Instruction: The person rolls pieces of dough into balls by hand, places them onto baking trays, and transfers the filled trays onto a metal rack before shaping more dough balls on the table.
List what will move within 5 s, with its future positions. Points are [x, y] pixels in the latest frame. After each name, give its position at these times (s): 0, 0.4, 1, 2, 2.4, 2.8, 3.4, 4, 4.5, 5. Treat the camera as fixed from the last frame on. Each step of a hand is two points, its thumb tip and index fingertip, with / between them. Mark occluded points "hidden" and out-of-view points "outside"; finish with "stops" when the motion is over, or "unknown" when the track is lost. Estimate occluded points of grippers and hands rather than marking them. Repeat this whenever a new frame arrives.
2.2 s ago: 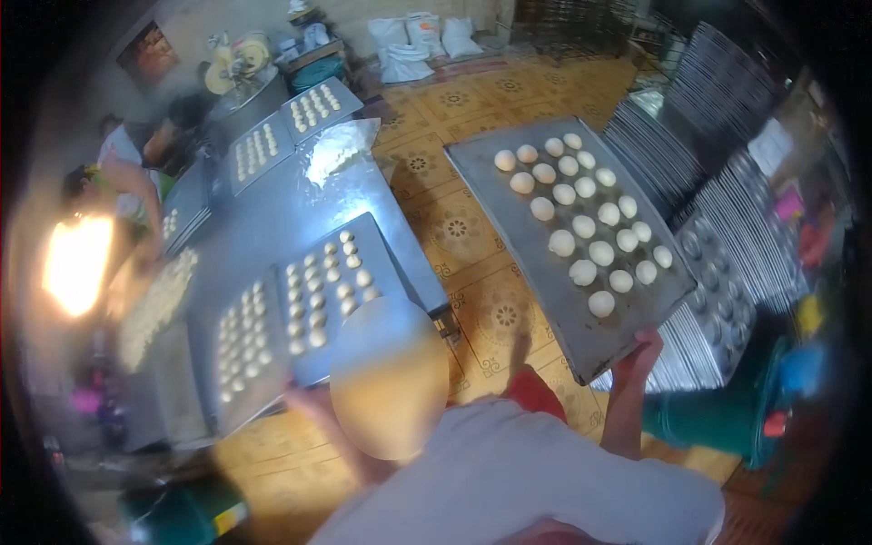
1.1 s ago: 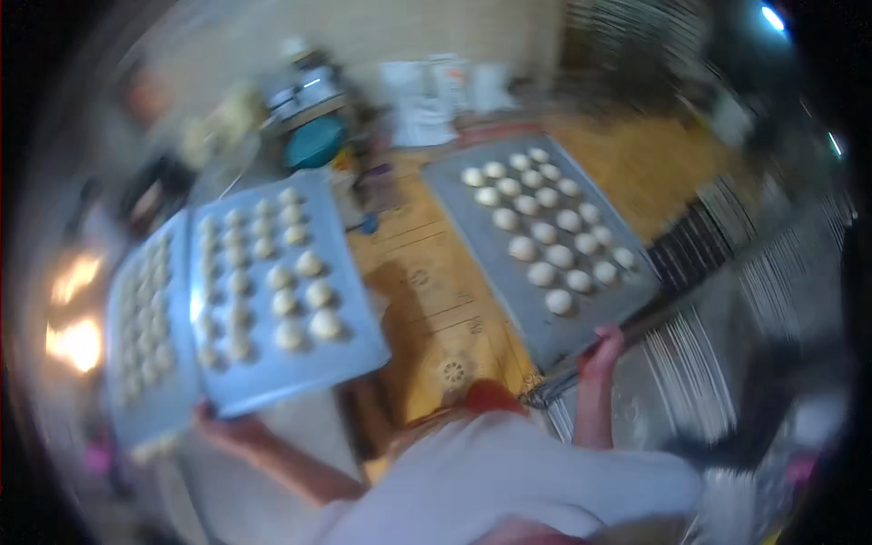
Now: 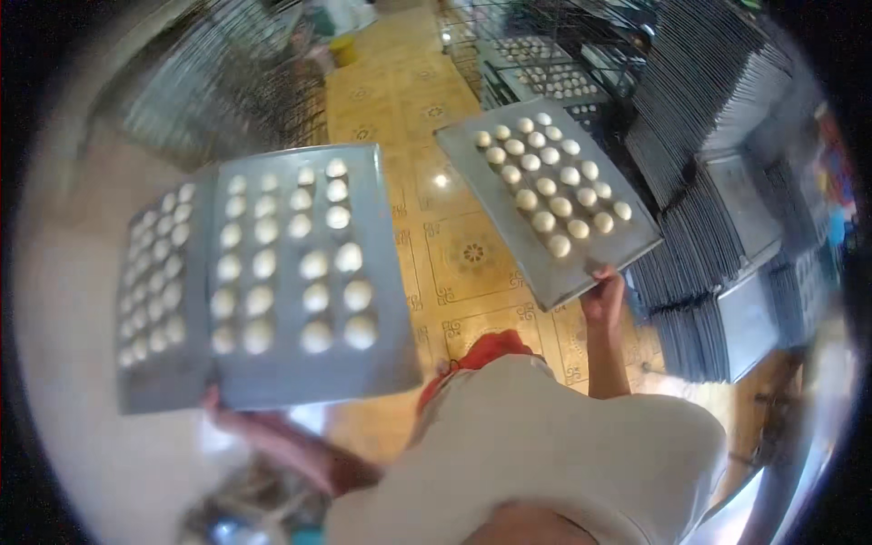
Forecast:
dark metal baking tray of dough balls: [548, 191] [599, 222] [637, 263] [663, 309] [648, 321] [646, 335] [634, 361] [610, 343] [581, 323] [599, 330]
blue-grey baking tray of dough balls: [300, 272] [294, 127] [345, 12] outside [402, 35] [441, 64] [450, 29] [481, 37] [500, 55] [503, 57]
silver baking tray of dough balls: [161, 283] [247, 122] [346, 39] [344, 41] [377, 59] [402, 66] [424, 40] [446, 42] stops
left hand: [215, 382]/[216, 368] [241, 192]/[251, 190] [321, 91]/[327, 94] [344, 110]/[344, 111] [372, 122]/[371, 124] [392, 131]/[390, 132] [415, 95]/[411, 97] [442, 93]/[440, 94] [481, 134]/[482, 131] [480, 118]/[481, 120]
right hand: [603, 277]/[603, 268] [591, 320]/[606, 305] [573, 382]/[584, 379] [590, 447]/[580, 452] [578, 454]/[571, 459] [545, 447]/[543, 449] [506, 462]/[511, 475] [466, 426]/[467, 422] [432, 389]/[476, 394] [453, 404]/[485, 417]

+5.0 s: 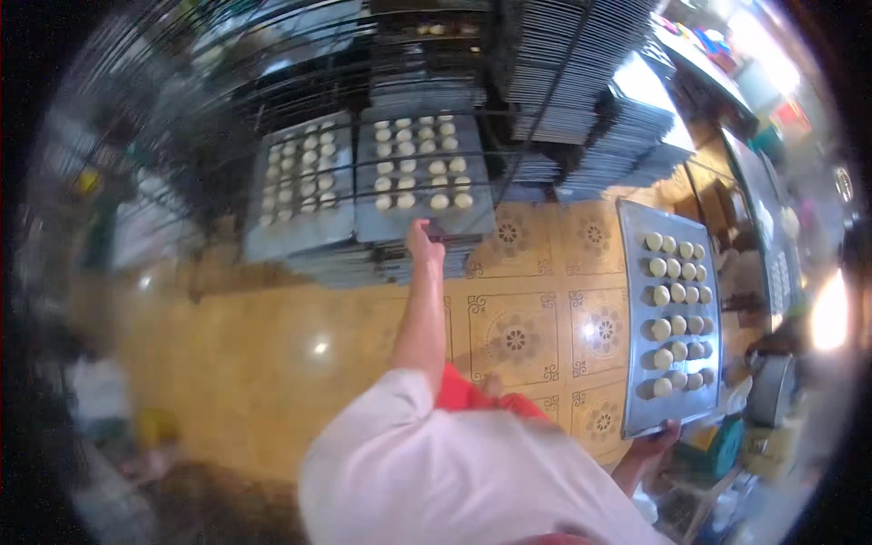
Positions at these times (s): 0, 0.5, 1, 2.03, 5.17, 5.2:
dark metal baking tray of dough balls: [673, 319] [651, 325] [592, 333] [461, 285] hidden hidden
blue-grey baking tray of dough balls: [421, 174] [432, 159] [432, 159] [432, 159] hidden hidden
left hand: [403, 223]/[404, 223] [322, 240]/[306, 248] [374, 232]/[385, 240] [293, 419]/[299, 421] [776, 105]/[775, 100] [773, 100]/[772, 95]
right hand: [664, 422]/[672, 408] [666, 427]/[663, 412] [638, 445]/[637, 428] [484, 393]/[484, 377] [776, 127]/[774, 125] [768, 121]/[765, 119]

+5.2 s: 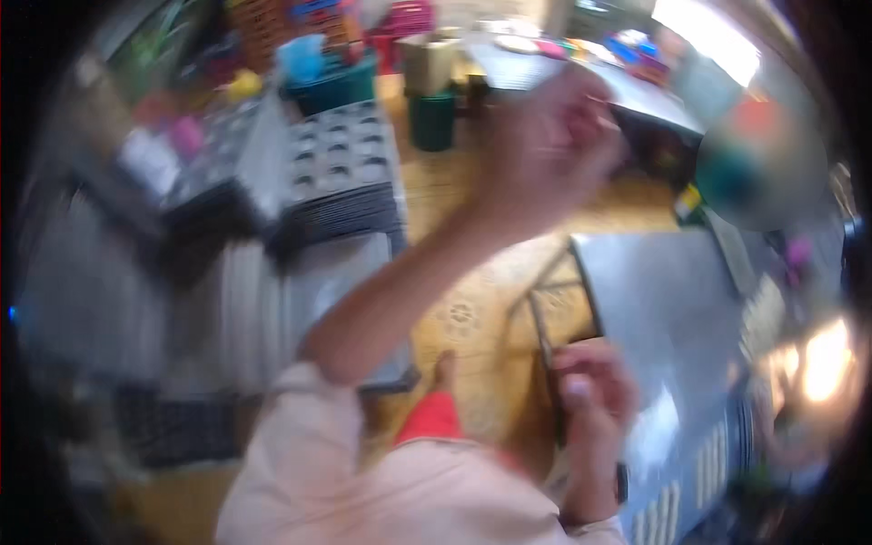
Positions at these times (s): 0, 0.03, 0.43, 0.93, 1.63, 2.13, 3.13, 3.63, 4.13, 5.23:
left hand: [635, 212]/[630, 185] [621, 185]/[616, 161] [550, 77]/[549, 70] [584, 53]/[588, 50] [631, 58]/[637, 60] [673, 83]/[679, 87] [692, 152]/[690, 159] [738, 195]/[741, 199] [767, 251]/[773, 255] [742, 228]/[745, 231]
right hand: [572, 378]/[572, 356] [526, 358]/[523, 339] [402, 185]/[396, 185] [523, 49]/[490, 44] [535, 18]/[530, 14] [587, 27]/[573, 23] [696, 124]/[703, 127] [737, 183]/[737, 188] [737, 224]/[741, 237] [743, 235]/[743, 239]

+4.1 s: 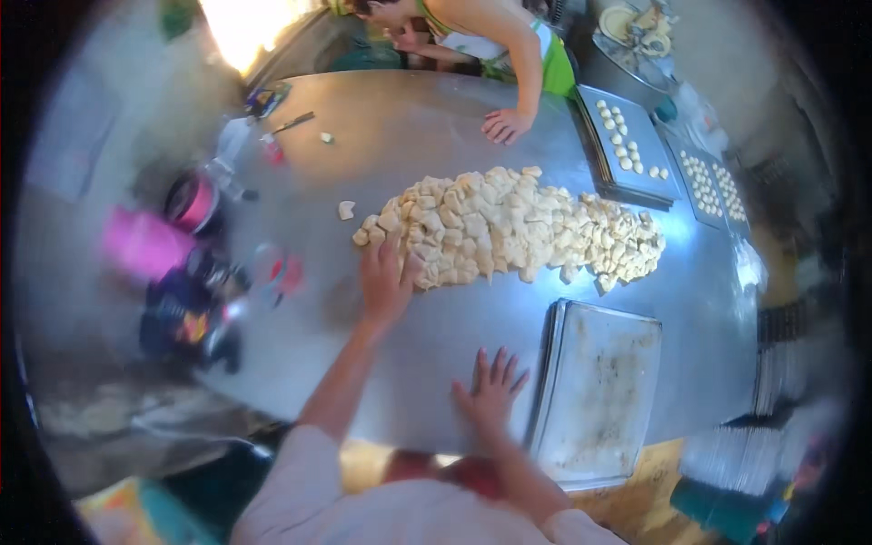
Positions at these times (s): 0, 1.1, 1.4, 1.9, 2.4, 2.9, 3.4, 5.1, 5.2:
dough ball: hidden hidden hidden hidden hidden [431, 357] [590, 347] stops
dough ball: hidden hidden hidden hidden hidden [522, 372] [614, 341] stops
left hand: [418, 263]/[401, 239] [389, 357]/[384, 345] [421, 360]/[416, 356] [380, 361]/[376, 356] [383, 384]/[377, 377] [438, 366]/[432, 352] [571, 279]/[565, 265] [362, 360]/[359, 355] [371, 340]/[365, 334]
right hand: [462, 380]/[489, 348] [483, 349]/[488, 343] [462, 374]/[463, 366] [465, 358]/[465, 350] [482, 389]/[483, 379] [516, 371]/[515, 363] [615, 343]/[620, 332] [463, 364]/[468, 359] [465, 353]/[468, 345]

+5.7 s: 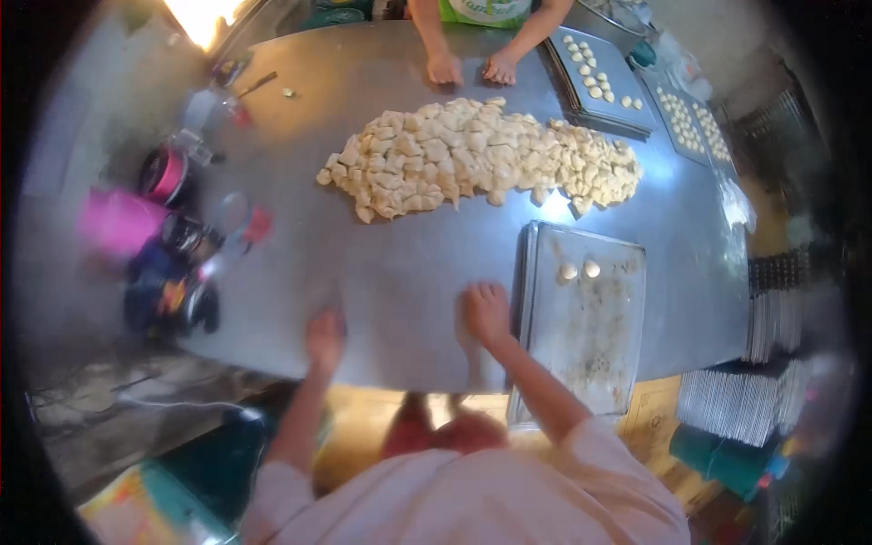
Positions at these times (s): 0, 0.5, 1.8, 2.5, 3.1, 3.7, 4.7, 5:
dough ball: hidden hidden [576, 259] [539, 311] [482, 376] [468, 412] [578, 411] [559, 417]
left hand: [352, 323]/[351, 314] [366, 343]/[360, 335] [564, 268]/[563, 252] [527, 300]/[523, 281] [471, 347]/[468, 334] [462, 380]/[463, 358] [554, 384]/[554, 374] [536, 400]/[539, 388]
right hand: [463, 309]/[463, 305] [449, 332]/[446, 325] [584, 265]/[587, 251] [594, 298]/[587, 293] [498, 365]/[501, 363] [489, 388]/[487, 386] [568, 422]/[582, 416] [547, 416]/[557, 413]

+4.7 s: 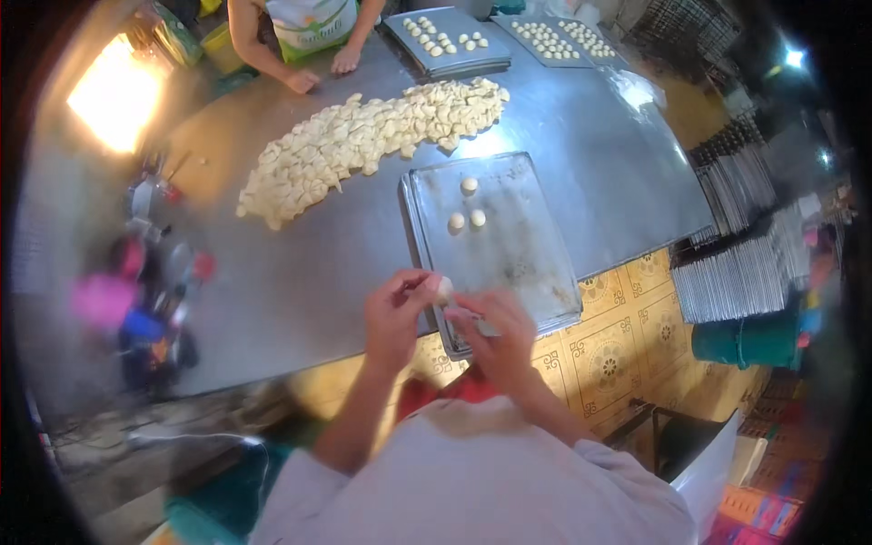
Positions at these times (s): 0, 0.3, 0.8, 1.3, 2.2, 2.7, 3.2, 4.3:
dough ball: [456, 221] [456, 221] [456, 221] [456, 221] [459, 212] [443, 205] stops
dough ball: [478, 218] [478, 218] [478, 218] [478, 218] [474, 216] [467, 196] stops
dough ball: [441, 289] [430, 303] hidden hidden [441, 186] stops
left hand: [430, 282]/[434, 276] [426, 306]/[425, 294] [341, 285]/[333, 276] [334, 267]/[322, 262] [456, 228]/[448, 217] [369, 169]/[360, 175] [345, 171]/[339, 173] [308, 298]/[307, 297]
right hand: [465, 316]/[471, 302] [440, 317]/[447, 309] [588, 424]/[592, 426] [596, 279]/[606, 269] [473, 225]/[468, 211] [498, 228]/[499, 222] [465, 209]/[467, 200] [363, 271]/[366, 267]

